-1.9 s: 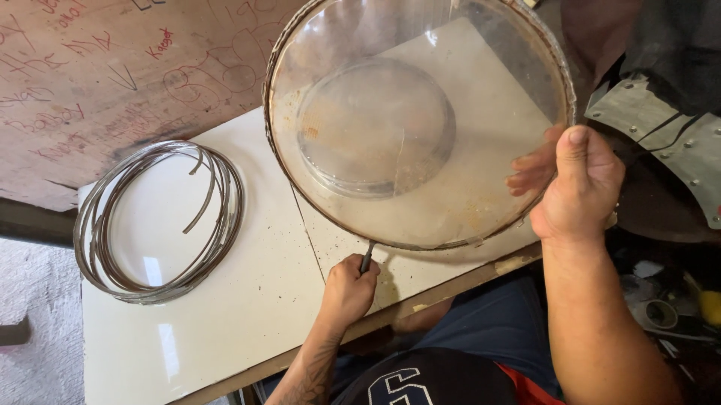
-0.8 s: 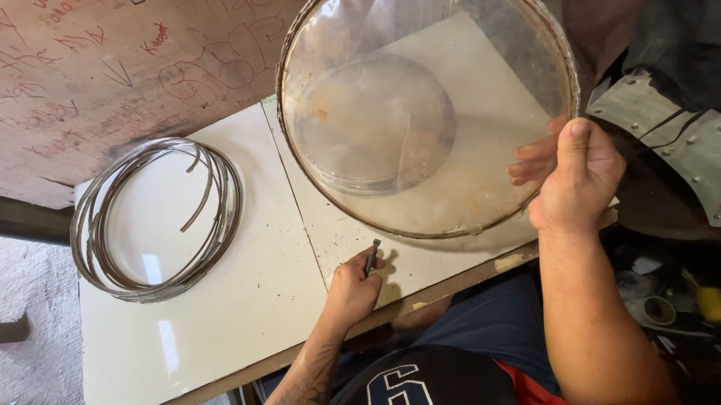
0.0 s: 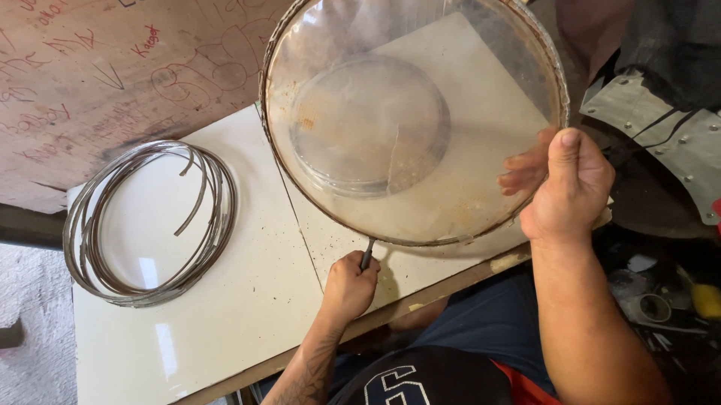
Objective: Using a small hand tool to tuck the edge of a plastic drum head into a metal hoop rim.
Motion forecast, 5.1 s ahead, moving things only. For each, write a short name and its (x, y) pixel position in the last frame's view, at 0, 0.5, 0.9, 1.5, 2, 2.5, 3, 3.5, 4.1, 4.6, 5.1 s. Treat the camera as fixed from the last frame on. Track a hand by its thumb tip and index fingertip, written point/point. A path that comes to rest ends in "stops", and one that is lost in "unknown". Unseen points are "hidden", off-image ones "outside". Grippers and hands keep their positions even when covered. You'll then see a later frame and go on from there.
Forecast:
clear plastic drum head with metal rim: (413, 102) (415, 101) (427, 92) (423, 91) (419, 92) (411, 113) (430, 106) (422, 107) (424, 108) (431, 98) (425, 95)
left hand: (370, 264)/(365, 279) (363, 270)/(357, 285) (367, 281)/(374, 247) (377, 281)/(391, 269) (371, 268)/(363, 284) (349, 273)/(343, 284) (358, 282)/(370, 272) (367, 277)/(378, 270) (364, 272)/(355, 286) (369, 281)/(381, 257) (373, 275)/(382, 252)
right hand: (574, 128)/(535, 144) (575, 111)/(541, 128) (592, 123)/(554, 131) (591, 129)/(553, 136) (586, 132)/(547, 139) (552, 132)/(525, 130) (572, 129)/(539, 147) (568, 132)/(534, 149) (571, 128)/(542, 149) stops

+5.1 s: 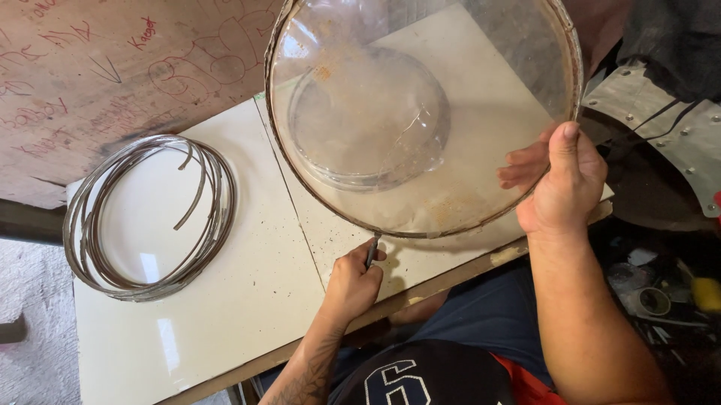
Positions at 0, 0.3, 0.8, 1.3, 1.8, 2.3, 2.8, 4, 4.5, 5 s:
clear plastic drum head with metal rim: (424, 87) (422, 87) (406, 81) (429, 84) (427, 84) (429, 84) (411, 88) (377, 117) (393, 119) (389, 113)
left hand: (372, 268)/(380, 246) (374, 259)/(373, 272) (366, 262)/(359, 275) (371, 275)/(379, 238) (371, 275)/(380, 244) (371, 274)/(385, 261) (368, 264)/(368, 278) (359, 258)/(355, 270) (368, 261)/(370, 270) (365, 256)/(367, 267)
right hand: (572, 122)/(539, 143) (569, 126)/(534, 147) (559, 127)/(528, 144) (574, 128)/(541, 148) (579, 128)/(542, 145) (579, 130)/(542, 150) (565, 144)/(533, 156) (494, 372)/(484, 360) unknown

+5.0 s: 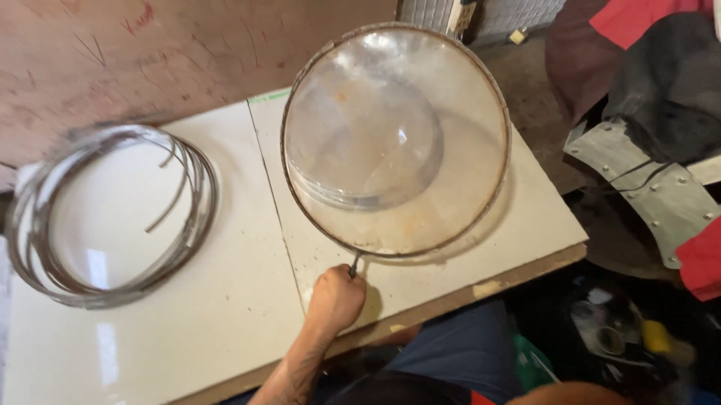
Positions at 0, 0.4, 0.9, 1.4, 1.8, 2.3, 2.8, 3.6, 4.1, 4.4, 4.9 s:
clear plastic drum head with metal rim: (395, 139) (403, 123) (419, 103) (420, 113) (416, 114) (418, 113) (420, 116) (435, 100) (425, 102) (424, 104) (432, 122)
left hand: (355, 281)/(356, 291) (345, 278)/(342, 290) (340, 286)/(349, 270) (348, 288)/(359, 278) (350, 287)/(362, 278) (347, 277)/(337, 289) (345, 282)/(347, 291) (365, 286)/(375, 273) (356, 277)/(361, 288) (351, 278)/(353, 292) (345, 274)/(348, 282)
right hand: outside/(217, 326) (541, 172)/(533, 145) (553, 165)/(520, 189) (554, 171)/(519, 192) (549, 170)/(517, 193) (553, 172)/(521, 199) (551, 161)/(521, 183) (561, 169)/(526, 194) (557, 180)/(522, 199) (558, 178)/(523, 197) (570, 167)/(531, 186)

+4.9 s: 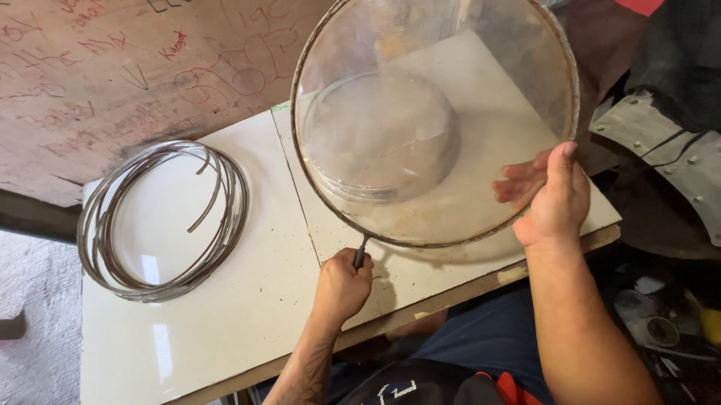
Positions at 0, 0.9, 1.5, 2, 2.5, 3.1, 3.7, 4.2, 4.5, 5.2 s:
clear plastic drum head with metal rim: (435, 109) (433, 101) (436, 102) (447, 91) (442, 93) (429, 90) (427, 102) (436, 116) (450, 101) (441, 102)
small dark metal pliers: (359, 253) (367, 254) (365, 256) (371, 255) (378, 256) (371, 256) (371, 256) (377, 258) (381, 258) (383, 257)
left hand: (363, 262)/(366, 270) (370, 266)/(373, 275) (364, 272)/(359, 280) (371, 275)/(378, 244) (378, 273)/(390, 264) (370, 267)/(382, 261) (369, 269)/(374, 280) (376, 272)/(379, 280) (378, 276)/(391, 269) (387, 267)/(392, 277)
right hand: (574, 140)/(537, 164) (575, 144)/(537, 171) (578, 136)/(542, 165) (591, 144)/(547, 170) (588, 150)/(544, 175) (573, 162)/(532, 183) (571, 166)/(534, 186) (573, 145)/(538, 170) (585, 146)/(544, 168) (577, 154)/(536, 176)

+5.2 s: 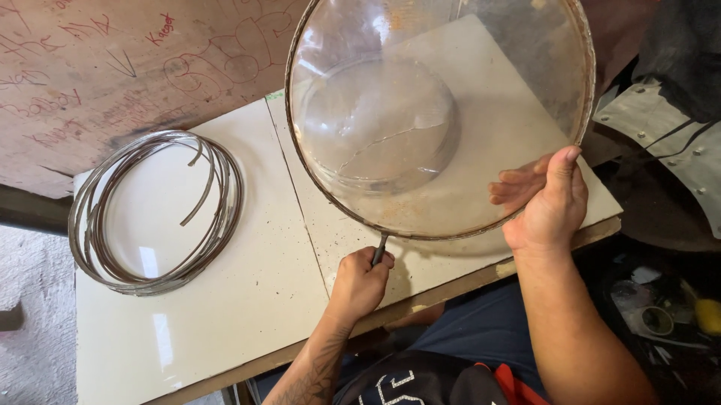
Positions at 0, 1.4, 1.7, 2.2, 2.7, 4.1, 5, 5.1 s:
clear plastic drum head with metal rim: (439, 91) (442, 108) (440, 103) (437, 99) (430, 112) (441, 91) (432, 93) (434, 90)
left hand: (384, 261)/(389, 271) (373, 278)/(385, 273) (373, 275)/(385, 268) (372, 263)/(382, 266) (367, 263)/(370, 275) (378, 267)/(392, 265) (368, 261)/(374, 270) (371, 260)/(381, 265)
right hand: (580, 147)/(537, 169) (579, 139)/(543, 160) (583, 137)/(544, 160) (578, 146)/(537, 169) (558, 138)/(526, 160) (581, 150)/(539, 170) (569, 142)/(530, 164) (572, 143)/(532, 164)

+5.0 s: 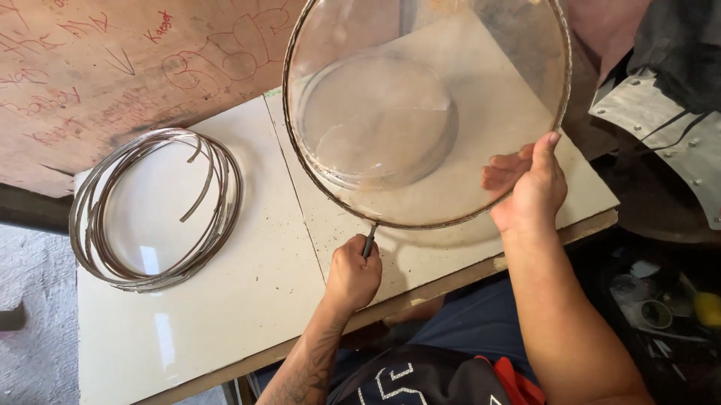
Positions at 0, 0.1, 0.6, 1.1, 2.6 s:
clear plastic drum head with metal rim: (427, 85) (429, 83) (428, 76) (424, 72) (409, 108)
small dark metal pliers: (368, 243) (371, 242) (375, 245) (372, 245) (346, 251)
left hand: (366, 254)/(372, 263) (369, 253)/(378, 258) (372, 269)/(389, 260) (370, 255)/(375, 268) (344, 265)/(333, 273)
right hand: (562, 132)/(525, 155) (566, 133)/(526, 155) (572, 138)/(528, 160) (567, 147)/(524, 167) (543, 146)/(520, 143)

